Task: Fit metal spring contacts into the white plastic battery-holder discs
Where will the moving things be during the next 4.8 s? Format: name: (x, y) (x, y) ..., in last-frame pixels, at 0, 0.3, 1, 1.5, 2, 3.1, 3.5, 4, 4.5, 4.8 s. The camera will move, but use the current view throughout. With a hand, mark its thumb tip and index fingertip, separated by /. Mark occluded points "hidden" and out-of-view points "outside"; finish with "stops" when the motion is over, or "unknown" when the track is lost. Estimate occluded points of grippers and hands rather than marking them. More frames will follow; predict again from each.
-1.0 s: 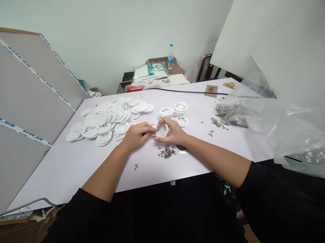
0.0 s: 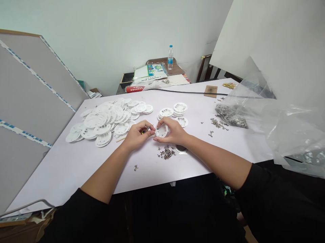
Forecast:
small black and yellow screwdriver: (145, 131) (147, 133) (149, 134) (148, 133) (147, 134) (148, 135) (150, 130) (152, 140) stops
left hand: (155, 131)/(153, 131) (157, 135)/(155, 135) (157, 135)/(156, 136) (158, 135)/(154, 135) (159, 136)/(154, 136) (160, 138)/(153, 138) (151, 133)/(155, 132) (155, 141)/(156, 142) stops
right hand: (155, 141)/(158, 128) (154, 145)/(158, 128) (154, 146)/(156, 131) (155, 146)/(157, 130) (155, 146)/(160, 131) (155, 147)/(161, 133) (157, 144)/(160, 134) (159, 144)/(163, 136) stops

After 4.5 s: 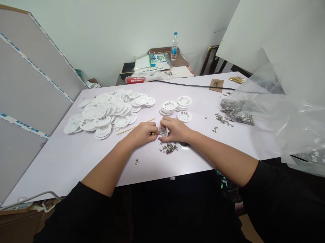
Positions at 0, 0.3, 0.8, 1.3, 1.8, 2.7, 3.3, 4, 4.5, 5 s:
white plastic battery-holder disc: (164, 132) (164, 132) (164, 132) (163, 133) (167, 126) (167, 122) (183, 113) (184, 114) (185, 115) hidden
small black and yellow screwdriver: (154, 133) (153, 133) (155, 134) (154, 135) (151, 130) (152, 130) (135, 118) (137, 119) (143, 123) (116, 110)
left hand: (156, 135)/(157, 136) (156, 135)/(157, 136) (157, 135)/(157, 138) (156, 133)/(157, 136) (158, 132)/(159, 130) (159, 129)/(154, 128) (144, 115)/(143, 113) (144, 116)/(144, 115) (149, 122)/(150, 123) (126, 110)/(119, 109)
right hand: (161, 139)/(165, 130) (161, 139)/(165, 130) (161, 138)/(166, 130) (161, 138)/(165, 131) (158, 135)/(168, 125) (160, 120)/(164, 125) (179, 123)/(182, 110) (183, 124)/(184, 114) (183, 118)/(185, 111) (169, 125)/(170, 125)

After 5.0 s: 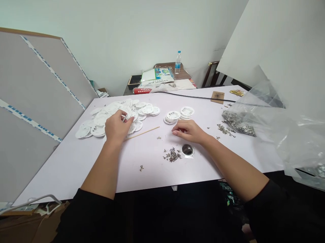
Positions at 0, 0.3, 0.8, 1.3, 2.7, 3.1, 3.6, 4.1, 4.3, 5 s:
small black and yellow screwdriver: (124, 118) (120, 118) (114, 119) (112, 120) (135, 161) (146, 125) (154, 126) (157, 127) (157, 127) (161, 129)
small metal spring contact: (141, 168) (141, 168) (141, 168) (141, 168) hidden (160, 128) (165, 125) hidden hidden hidden
left hand: (133, 118)/(127, 117) (125, 116)/(119, 113) (120, 118)/(114, 117) (118, 122)/(112, 121) (143, 166)/(139, 166) (160, 127)/(153, 126) (165, 126)/(163, 125) (167, 126)/(166, 124) (167, 126)/(166, 125) (168, 129)/(167, 128)
right hand: (173, 133)/(174, 134) (173, 132)/(175, 134) (174, 132)/(176, 134) (174, 132)/(177, 134) (174, 126)/(172, 127) (172, 130)/(169, 128) (172, 130)/(167, 120) (171, 132)/(169, 121) (171, 130)/(168, 125) (171, 130)/(170, 133)

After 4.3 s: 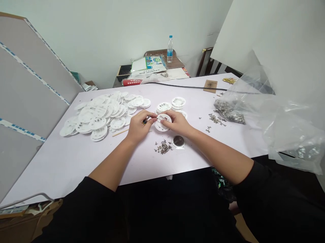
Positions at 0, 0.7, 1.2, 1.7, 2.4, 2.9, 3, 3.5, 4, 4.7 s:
white plastic battery-holder disc: (163, 122) (163, 125) (163, 126) (163, 125) (162, 130) stops
small black and yellow screwdriver: (147, 120) (151, 122) (149, 121) (149, 121) (150, 129) (150, 128) (150, 128) (153, 130) (150, 127) (152, 130)
left hand: (156, 119)/(156, 117) (158, 122)/(158, 121) (161, 122)/(156, 121) (161, 121)/(155, 121) (154, 132)/(156, 132) (152, 131)/(155, 131) (152, 131)/(155, 131) (153, 130)/(154, 134) (151, 128)/(153, 130) (152, 130)/(154, 133)
right hand: (162, 122)/(158, 117) (162, 122)/(161, 125) (159, 123)/(163, 127) (158, 141)/(155, 118) (160, 138)/(159, 127) stops

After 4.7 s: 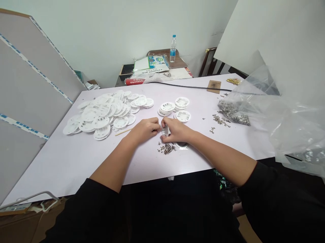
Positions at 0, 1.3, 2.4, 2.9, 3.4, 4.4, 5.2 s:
white plastic battery-holder disc: (165, 131) (165, 129) (168, 122) (168, 122) (168, 118) (172, 118) (166, 126)
small black and yellow screwdriver: (155, 130) hidden (149, 124) (152, 127) (151, 123) (151, 127) (151, 124)
left hand: (155, 130)/(157, 133) (159, 129)/(158, 132) (161, 127)/(162, 123) (162, 128)/(160, 126) (159, 122)/(157, 116) (158, 131)/(156, 132) (159, 129)/(159, 128)
right hand: (163, 138)/(164, 128) (162, 137)/(164, 127) (167, 112)/(165, 121) (165, 111)/(162, 122) (169, 109)/(163, 119) (164, 126)/(169, 111) (159, 136)/(159, 118)

